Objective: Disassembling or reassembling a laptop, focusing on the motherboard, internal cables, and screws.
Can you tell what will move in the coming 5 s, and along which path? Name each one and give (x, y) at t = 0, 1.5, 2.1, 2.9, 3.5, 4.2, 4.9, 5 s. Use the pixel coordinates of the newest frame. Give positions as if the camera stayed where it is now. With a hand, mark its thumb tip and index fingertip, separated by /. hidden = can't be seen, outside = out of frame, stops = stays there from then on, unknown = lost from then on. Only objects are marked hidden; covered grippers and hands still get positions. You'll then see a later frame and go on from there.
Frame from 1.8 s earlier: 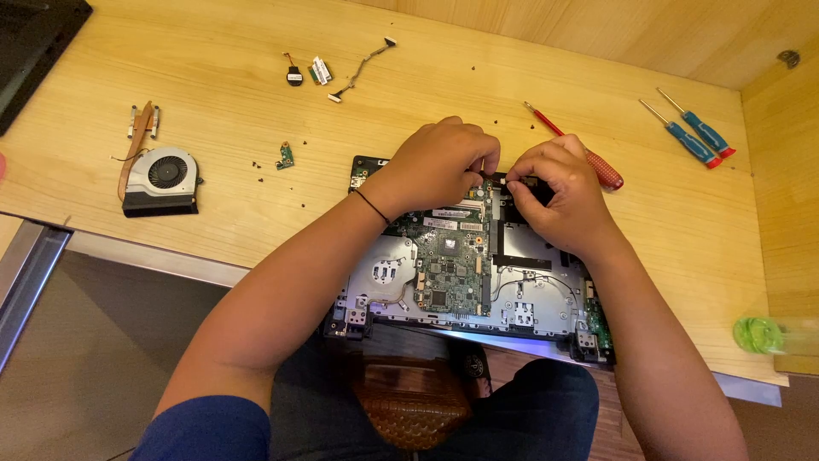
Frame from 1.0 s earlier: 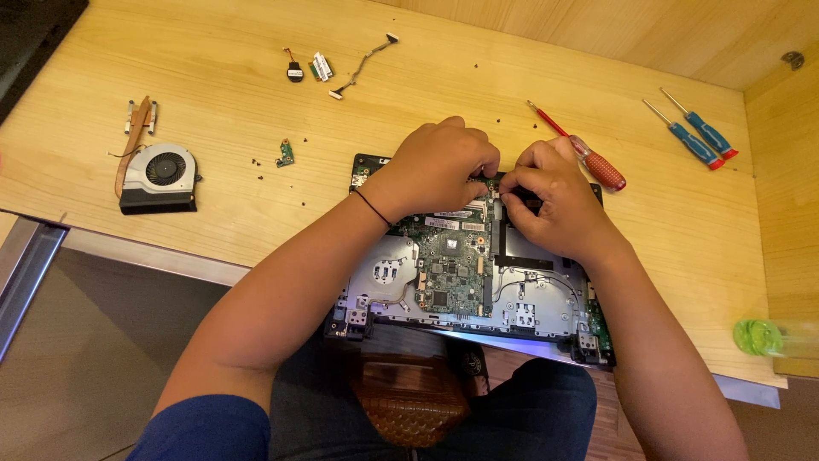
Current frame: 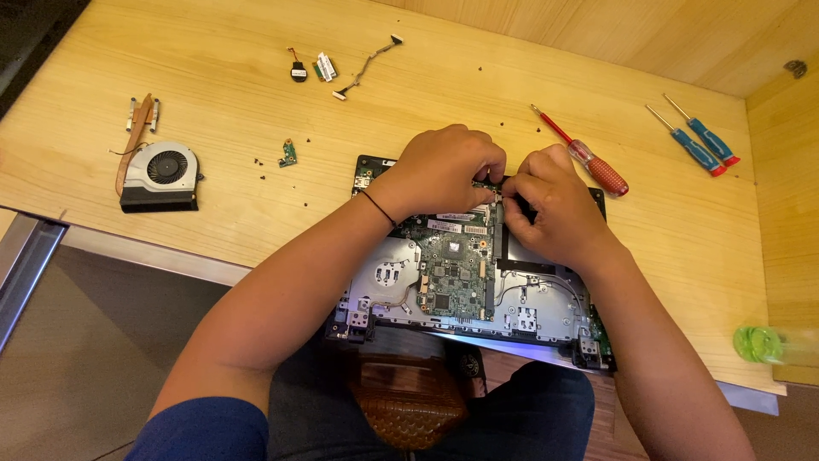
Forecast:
left hand: (485, 198)/(490, 184) (493, 188)/(494, 184) (491, 181)/(491, 185) (479, 190)/(481, 186) stops
right hand: (507, 200)/(508, 199) (511, 186)/(514, 182) (506, 187)/(508, 184) (510, 203)/(511, 199) (509, 205)/(513, 204) (511, 205)/(513, 198) stops

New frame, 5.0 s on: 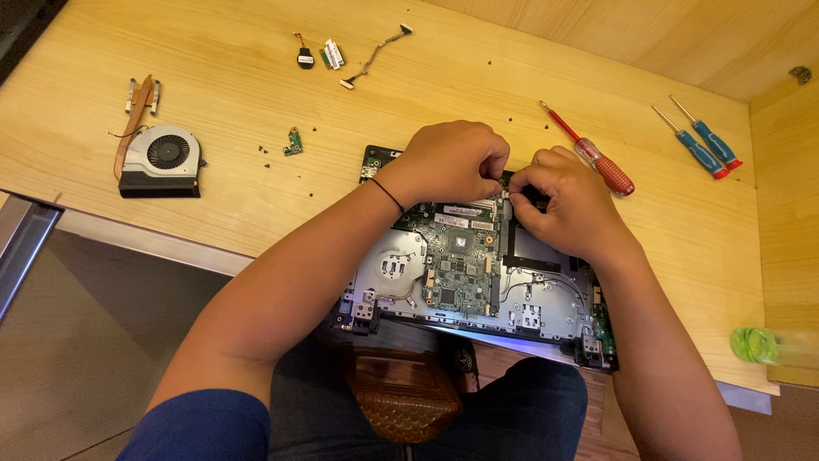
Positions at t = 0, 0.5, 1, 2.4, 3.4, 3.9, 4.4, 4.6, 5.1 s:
left hand: (490, 191)/(487, 184) (489, 190)/(489, 181) (491, 191)/(497, 181) (490, 193)/(496, 181) (490, 192)/(496, 182) (491, 191)/(500, 180) (492, 191)/(500, 182) (491, 191)/(499, 182) (495, 192)/(503, 189)

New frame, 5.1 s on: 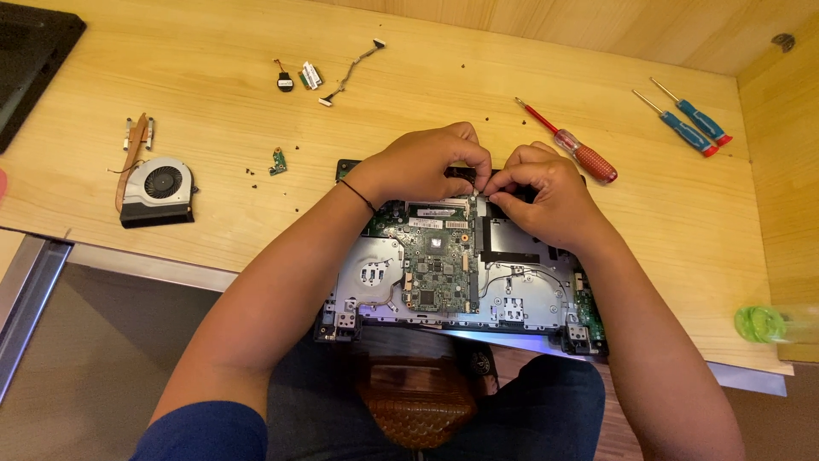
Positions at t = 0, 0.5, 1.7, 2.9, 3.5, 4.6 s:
thin cable with small white connector: (481, 193) (509, 175) (508, 170) (522, 166) (532, 164) hidden
left hand: (466, 192)/(473, 188) (471, 193)/(475, 196) (471, 190)/(485, 181) (467, 164)/(518, 143) (476, 187)/(526, 171) (406, 204)/(424, 180)
right hand: (492, 197)/(492, 194) (516, 178)/(515, 176) (516, 175)/(514, 169) (520, 167)/(517, 156) (538, 162)/(526, 163) (566, 290)/(551, 258)

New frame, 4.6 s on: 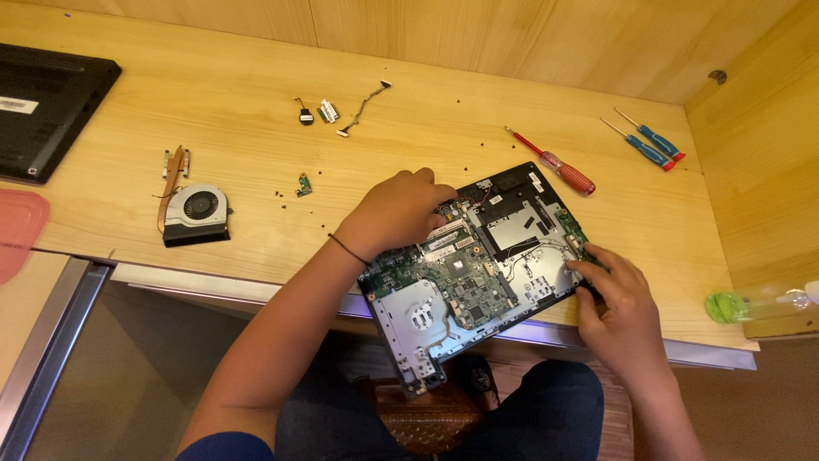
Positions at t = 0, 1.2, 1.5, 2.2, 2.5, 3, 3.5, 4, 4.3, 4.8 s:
open laptop chassis with motherboard: (476, 266) (518, 282) (518, 282) (518, 282) (518, 282) (518, 282) (518, 282) (521, 291) (510, 287) (497, 269)
thin cable with small white connector: hidden (473, 244) (468, 247) (471, 248) (473, 247) (472, 249) (475, 244) (473, 244) (477, 226) (498, 211)
left hand: (441, 221)/(454, 199) (461, 259)/(462, 247) (460, 258)/(461, 247) (459, 258)/(460, 244) (457, 258)/(460, 247) (457, 258)/(459, 252) (460, 263)/(454, 246) (486, 389)/(500, 382) (433, 343)/(444, 351) (380, 290)/(403, 255)
right hand: (584, 291)/(570, 263) (482, 259)/(482, 252) (475, 253)/(474, 246) (476, 247)/(472, 247) (478, 245)/(475, 245) (476, 250)/(474, 248) (479, 246)/(473, 239) (472, 248)/(465, 245) (483, 232)/(479, 230) (525, 191)/(528, 166)

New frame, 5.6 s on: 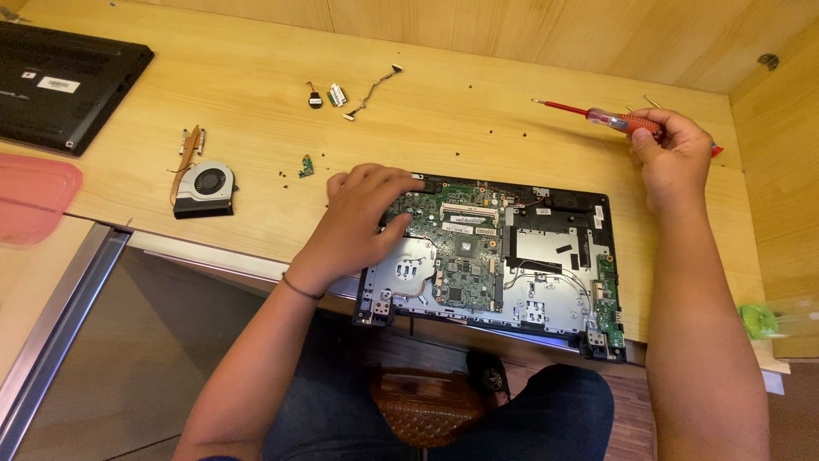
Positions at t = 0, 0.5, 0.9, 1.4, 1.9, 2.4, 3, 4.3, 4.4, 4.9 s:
red-handled screwdriver: (608, 119) (639, 127) (631, 126) (633, 119) (631, 122) (634, 125) (571, 180) (558, 188) stops
tiny black screw: (490, 132) (500, 126) (510, 120) (524, 111) (525, 115) (529, 122) (500, 230) stops
left hand: (405, 217)/(421, 192) (480, 124)/(489, 126) (494, 124)/(494, 130) (520, 112)/(516, 114) (522, 116)/(519, 116) (526, 123)/(525, 122) (489, 210)/(496, 198) (493, 245)/(497, 226) stops
right hand: (636, 132)/(634, 117) (704, 97)/(675, 112) (653, 116)/(678, 101) (658, 118)/(688, 113) (649, 123)/(695, 112) (650, 117)/(705, 109) (568, 171)/(601, 134) (553, 187)/(586, 144) stops

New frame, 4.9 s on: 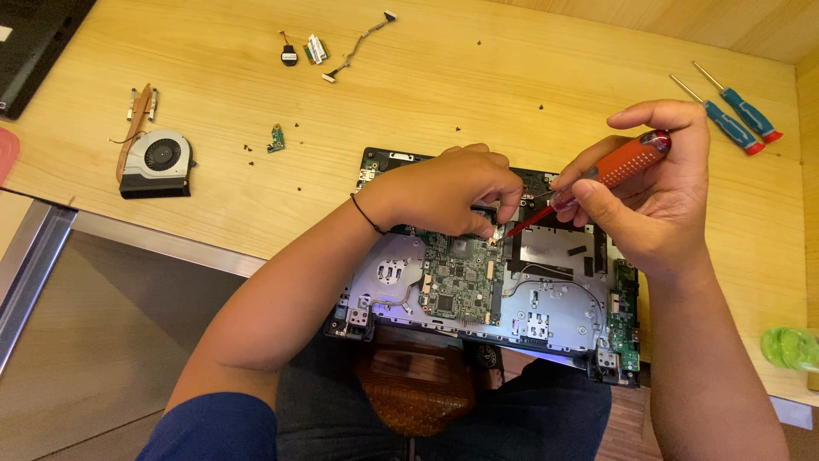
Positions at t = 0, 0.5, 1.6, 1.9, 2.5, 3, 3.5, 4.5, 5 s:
red-handled screwdriver: (580, 188) (575, 190) (547, 213) (547, 210) (538, 218) (542, 206) (530, 219) (673, 144) (676, 150)
tiny black screw: (458, 128) (458, 128) (458, 128) (458, 128) (458, 128) (458, 128) (478, 135) (524, 152) (527, 159)
left hand: (488, 239)/(500, 223) (492, 240)/(499, 222) (537, 244)/(544, 231) (537, 238)/(526, 203) (533, 244)/(528, 215) (536, 243)/(528, 206) (493, 105)/(509, 104) (521, 146)/(516, 153) (520, 152)/(517, 163)
right hand: (575, 185)/(624, 132) (570, 188)/(616, 136) (559, 224)/(589, 152) (558, 229)/(571, 171) (536, 237)/(545, 202) (532, 227)/(555, 174) (521, 234)/(531, 189) (677, 129)/outside (678, 140)/outside

